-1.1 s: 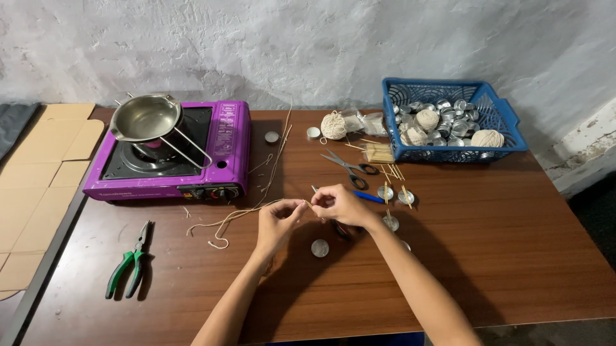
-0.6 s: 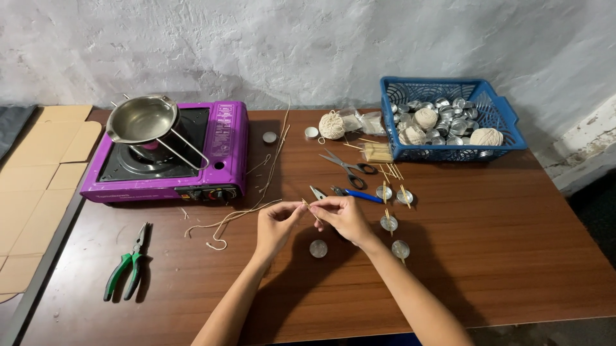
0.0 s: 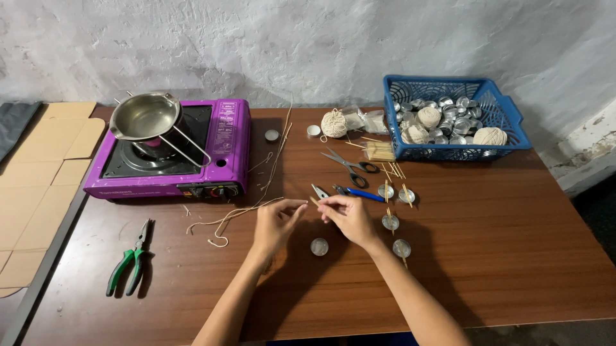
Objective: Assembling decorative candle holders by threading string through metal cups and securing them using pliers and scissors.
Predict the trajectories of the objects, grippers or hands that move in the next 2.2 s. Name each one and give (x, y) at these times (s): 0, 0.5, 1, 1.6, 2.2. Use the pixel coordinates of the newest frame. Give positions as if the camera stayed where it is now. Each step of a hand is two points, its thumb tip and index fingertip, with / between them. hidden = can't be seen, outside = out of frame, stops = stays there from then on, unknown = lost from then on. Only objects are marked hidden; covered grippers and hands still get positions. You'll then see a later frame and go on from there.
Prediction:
left hand: (306, 210)/(307, 204) (293, 217)/(294, 213) (303, 219)/(301, 213) (310, 210)/(302, 198) (314, 206)/(314, 202)

